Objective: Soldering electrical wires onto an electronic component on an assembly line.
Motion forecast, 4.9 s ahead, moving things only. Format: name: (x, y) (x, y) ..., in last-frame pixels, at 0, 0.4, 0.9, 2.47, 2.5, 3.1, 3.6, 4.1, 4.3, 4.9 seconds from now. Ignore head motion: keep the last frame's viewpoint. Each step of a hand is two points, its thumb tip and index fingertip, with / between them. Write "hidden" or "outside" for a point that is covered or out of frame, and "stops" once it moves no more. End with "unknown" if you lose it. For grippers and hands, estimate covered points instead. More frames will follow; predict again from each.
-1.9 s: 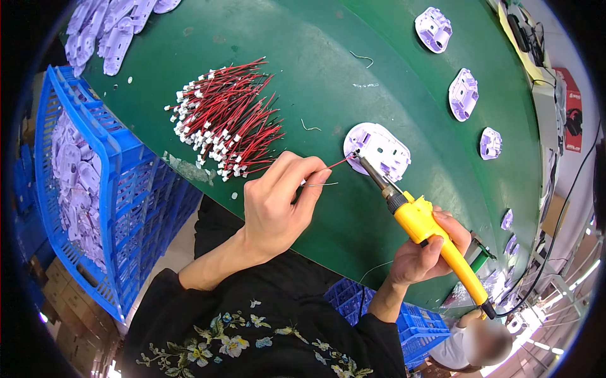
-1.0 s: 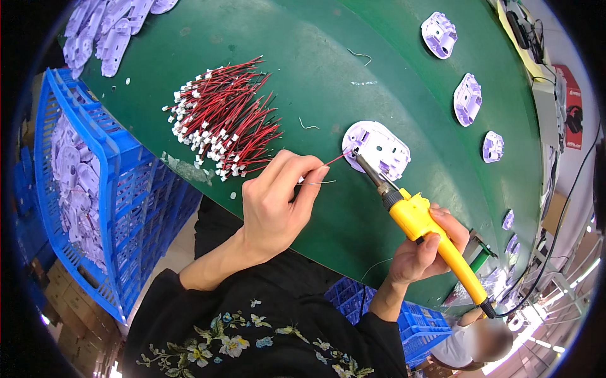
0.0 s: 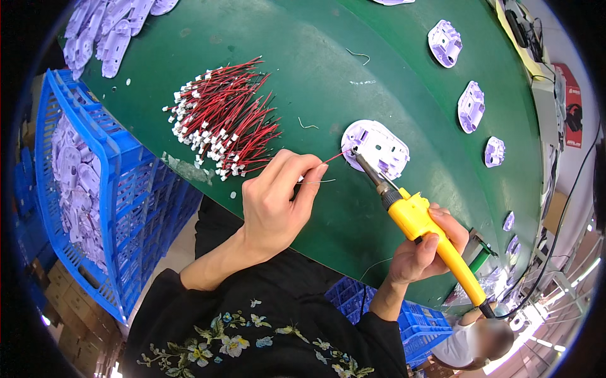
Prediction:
yellow soldering iron: (418, 219) (436, 221) (435, 225) (447, 222) (447, 222) (442, 220) (439, 220) (446, 222) (450, 219) (455, 230)
lilac plastic mouse base: (376, 148) (376, 148) (377, 148) (368, 156) (368, 155) (364, 155) (364, 155) (364, 155) (365, 154) (369, 172)
red-black wire with white plug: (326, 163) (325, 161) (324, 158) (356, 188) (356, 188) (346, 193) (346, 193) (347, 192) (345, 191) (353, 206)
thin silver solder wire: (316, 181) (316, 180) (312, 178) (359, 197) (358, 196) (354, 198) (354, 197) (354, 196) (353, 195) (342, 209)
left hand: (317, 167)/(314, 164) (316, 165)/(314, 164) (317, 166)/(312, 159) (354, 185)/(360, 179) (353, 184)/(359, 179) (347, 184)/(353, 178) (351, 184)/(355, 178) (347, 182)/(354, 176) (349, 184)/(356, 178) (339, 204)/(348, 189)
right hand: (432, 239)/(441, 213) (452, 240)/(457, 217) (452, 244)/(456, 220) (463, 231)/(457, 213) (462, 230)/(456, 211) (456, 228)/(450, 211) (452, 227)/(448, 212) (459, 230)/(454, 214) (465, 230)/(458, 213) (471, 241)/(467, 221)

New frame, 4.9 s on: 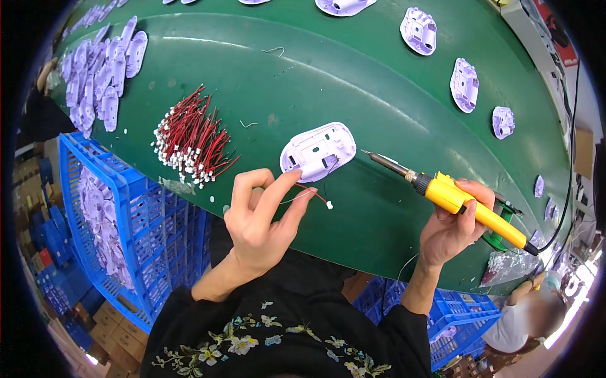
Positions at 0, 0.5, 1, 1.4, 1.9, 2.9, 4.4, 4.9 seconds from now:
yellow soldering iron: (450, 196) (445, 193) (458, 194) (541, 213) (523, 200) (432, 170) (430, 176) (426, 178)
lilac plastic mouse base: (318, 152) (294, 189) hidden hidden hidden hidden hidden hidden
lilac plastic mouse base: (464, 85) (464, 85) (464, 85) (464, 85) (410, 124) (327, 125) stops
red-black wire with white plug: (312, 191) (279, 200) hidden hidden hidden hidden hidden hidden
thin silver solder wire: (299, 197) (271, 202) (207, 267) hidden hidden (325, 155) (332, 153) (332, 154)
left hand: (301, 193)/(294, 174) (263, 206)/(263, 200) (88, 228)/(73, 229) (450, 129)/(446, 108) (393, 132)/(398, 118) (317, 157)/(317, 155) (323, 156)/(322, 151) (322, 156)/(321, 152)
right hand: (472, 205)/(464, 182) (472, 205)/(466, 184) (474, 202)/(468, 185) (538, 235)/(545, 220) (535, 215)/(529, 193) (454, 172)/(438, 159) (455, 178)/(441, 161) (452, 181)/(439, 163)

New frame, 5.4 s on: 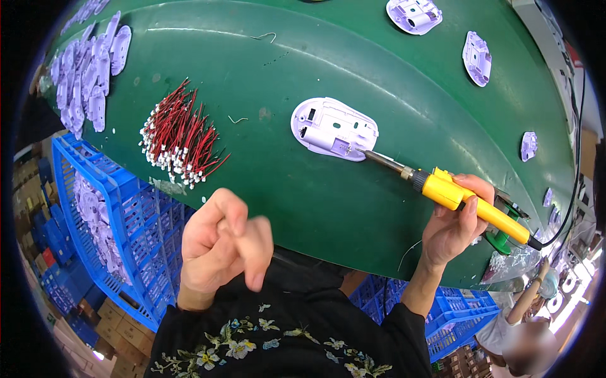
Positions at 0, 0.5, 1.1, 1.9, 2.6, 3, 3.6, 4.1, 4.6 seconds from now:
yellow soldering iron: (446, 192) (434, 161) (415, 153) (409, 154) (405, 158) (403, 160) (421, 166) (429, 170) (416, 171)
red-black wire with white plug: hidden hidden hidden hidden hidden hidden (197, 140) (183, 141) (218, 157)
thin silver solder wire: (309, 150) (280, 139) (284, 146) (282, 145) (282, 144) (192, 144) (193, 138) (180, 145) (218, 164)
left hand: (226, 227)/(236, 224) (269, 151)/(265, 144) (276, 152)/(272, 149) (276, 152)/(270, 147) (279, 150)/(273, 147) (198, 155)/(183, 148) (196, 146)/(188, 143) (184, 144)/(177, 142) (216, 161)/(210, 160)
right hand: (474, 201)/(460, 177) (466, 169)/(448, 144) (445, 156)/(429, 136) (439, 156)/(426, 135) (436, 162)/(426, 139) (436, 166)/(426, 141) (454, 177)/(442, 151) (459, 185)/(446, 160) (444, 184)/(431, 159)

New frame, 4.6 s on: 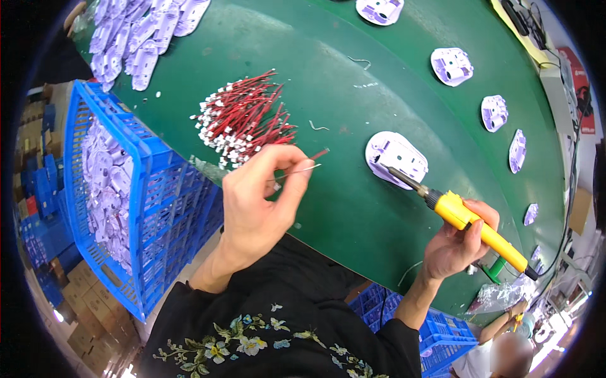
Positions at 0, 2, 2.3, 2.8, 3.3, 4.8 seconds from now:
yellow soldering iron: (457, 212) hidden hidden (446, 204) hidden (462, 222)
red-black wire with white plug: (305, 163) (358, 169) (358, 167) (358, 165) (358, 163) (382, 182)
thin silver solder wire: (303, 170) (356, 176) (355, 174) (355, 173) (355, 171) (388, 187)
left hand: (301, 166)/(297, 163) (355, 170)/(353, 166) (354, 170)/(352, 166) (355, 166)/(354, 165) (356, 164)/(352, 163) (374, 188)/(380, 182)

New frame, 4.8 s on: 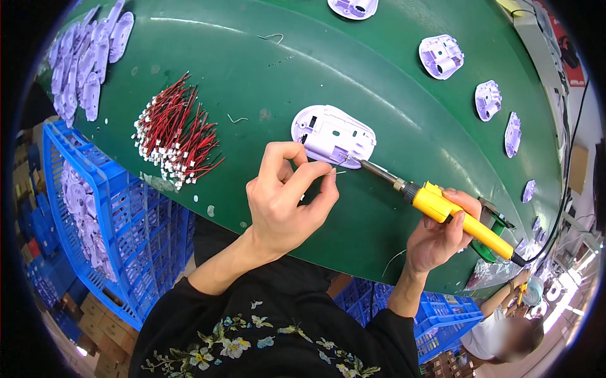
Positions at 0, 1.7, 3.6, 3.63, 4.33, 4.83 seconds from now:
yellow soldering iron: (437, 205) hidden (504, 206) (503, 206) (451, 179) (357, 164)
lilac plastic mouse base: (441, 57) (441, 57) (448, 69) (447, 69) (294, 115) (294, 115)
thin silver solder wire: (335, 173) (334, 169) (331, 156) (329, 156) (302, 180) (324, 208)
left hand: (320, 175)/(323, 169) (320, 173)/(321, 165) (445, 88)/(443, 67) (443, 88)/(442, 67) (268, 171)/(282, 165) (309, 212)/(309, 203)

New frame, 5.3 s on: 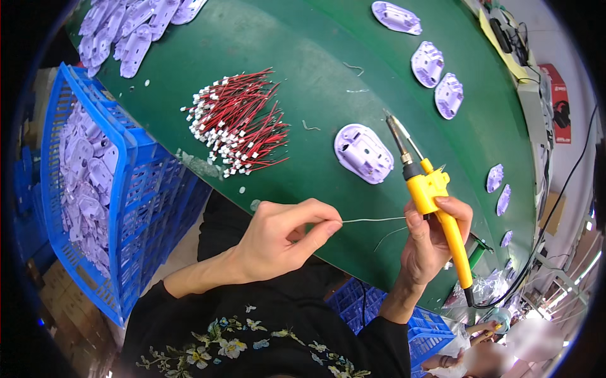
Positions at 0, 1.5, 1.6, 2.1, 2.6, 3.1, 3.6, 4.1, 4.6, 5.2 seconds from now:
yellow soldering iron: (431, 193) (419, 187) (417, 187) (413, 186) (409, 184) (407, 183) (448, 201) (431, 203) stops
thin silver solder wire: (368, 220) hidden (313, 166) (312, 164) (312, 162) (312, 160) (333, 173) (339, 176) (340, 172) (331, 174)
right hand: (405, 216)/(435, 201) (446, 194)/(435, 180) (444, 193)/(434, 180) unknown

